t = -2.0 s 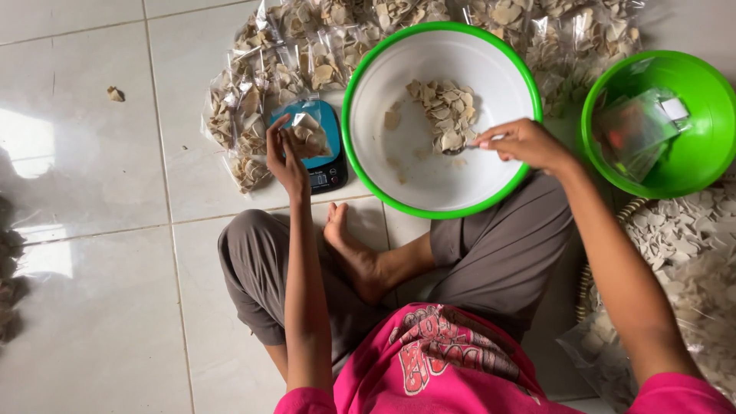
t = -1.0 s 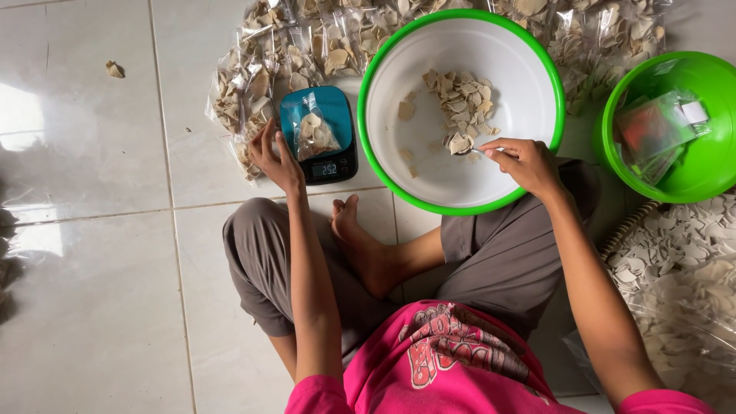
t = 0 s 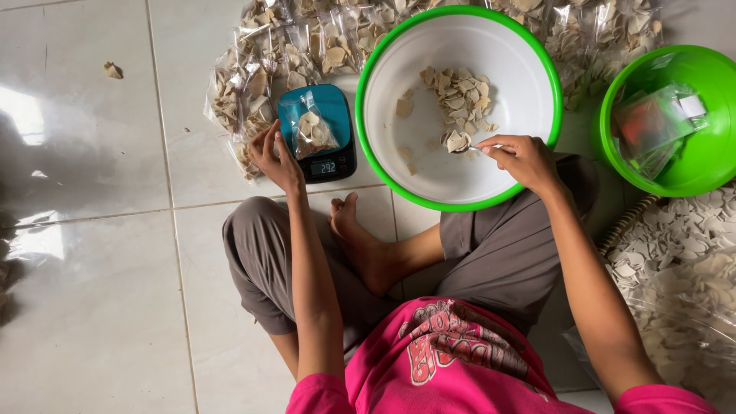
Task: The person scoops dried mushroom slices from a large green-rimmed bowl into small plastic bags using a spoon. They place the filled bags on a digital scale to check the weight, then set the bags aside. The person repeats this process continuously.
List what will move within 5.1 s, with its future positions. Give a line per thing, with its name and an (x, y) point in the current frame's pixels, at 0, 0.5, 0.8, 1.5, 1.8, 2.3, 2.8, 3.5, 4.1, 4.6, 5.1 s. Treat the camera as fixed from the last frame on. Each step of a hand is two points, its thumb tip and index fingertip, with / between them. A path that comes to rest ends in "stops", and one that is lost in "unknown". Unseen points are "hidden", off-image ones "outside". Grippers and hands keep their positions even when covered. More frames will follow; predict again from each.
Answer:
metal spoon: (468, 146) (463, 145) (438, 139) (413, 139) (366, 86) (308, 81) (295, 66) (432, 89) (410, 124) (474, 119) (452, 132)
small clear bag of dried slices: (312, 129) (312, 129) (312, 129) (312, 129) (312, 129) (312, 129) (312, 129) (312, 129) (317, 125) (304, 122) (370, 113)
left hand: (276, 133)/(278, 121) (270, 132)/(273, 119) (273, 139)/(273, 122) (271, 149)/(271, 132) (258, 136)/(260, 124) (248, 135)/(250, 123) (246, 135)/(247, 123) (281, 125)/(271, 121) (300, 127)/(296, 127) (286, 130)/(288, 128) (341, 108)/(346, 108)
right hand: (488, 150)/(480, 151) (485, 154)/(472, 145) (457, 152)/(444, 141) (441, 136)/(424, 136) (397, 76)/(377, 82) (326, 67)/(313, 77) (314, 53)/(308, 54) (457, 92)/(453, 91) (430, 129)/(423, 126) (494, 120)/(486, 119) (471, 126)/(466, 130)

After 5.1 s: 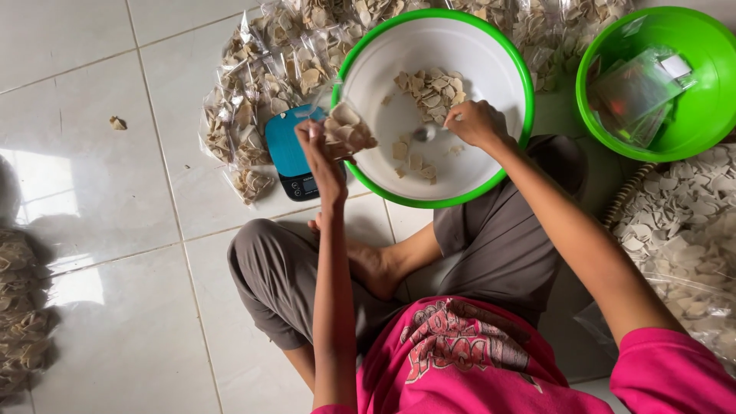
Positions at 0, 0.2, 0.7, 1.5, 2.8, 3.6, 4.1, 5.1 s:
metal spoon: (431, 131) (424, 131) (400, 144) (436, 54) (442, 146) (314, 128) (316, 122) (376, 133)
small clear bag of dried slices: (344, 125) (368, 115) (382, 113) (389, 113) (293, 142) stops
left hand: (309, 126)/(316, 125) (381, 116)/(347, 114) (403, 121)/(363, 100) (410, 130)/(377, 98) (286, 134)/(281, 129) (284, 137)/(276, 129) (300, 137)/(283, 126) (296, 136)/(275, 133)
right hand: (448, 122)/(445, 127) (438, 123)/(433, 129) (414, 144)/(407, 143) (473, 56)/(455, 51) (466, 159)/(456, 150) (336, 122)/(325, 123) (341, 114)/(334, 114) (401, 138)/(387, 132)

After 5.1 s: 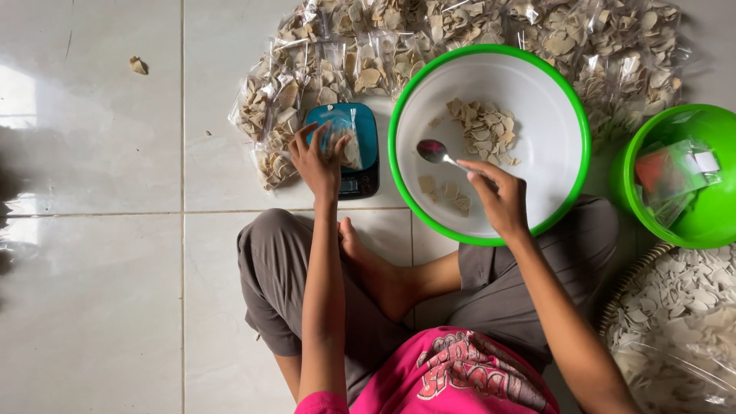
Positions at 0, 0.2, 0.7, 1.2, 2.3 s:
metal spoon: (446, 159) (454, 176) (455, 176) (454, 176) hidden
small clear bag of dried slices: (342, 140) (341, 143) (341, 143) (342, 142) (277, 114)
left hand: (348, 137)/(327, 128) (344, 133)/(311, 116) (317, 131)/(299, 123) (326, 133)/(320, 131) (252, 125)/(241, 115)
right hand: (472, 171)/(457, 162) (477, 194)/(464, 182) (477, 195)/(466, 184) (477, 195)/(467, 183) (309, 100)/(313, 99)

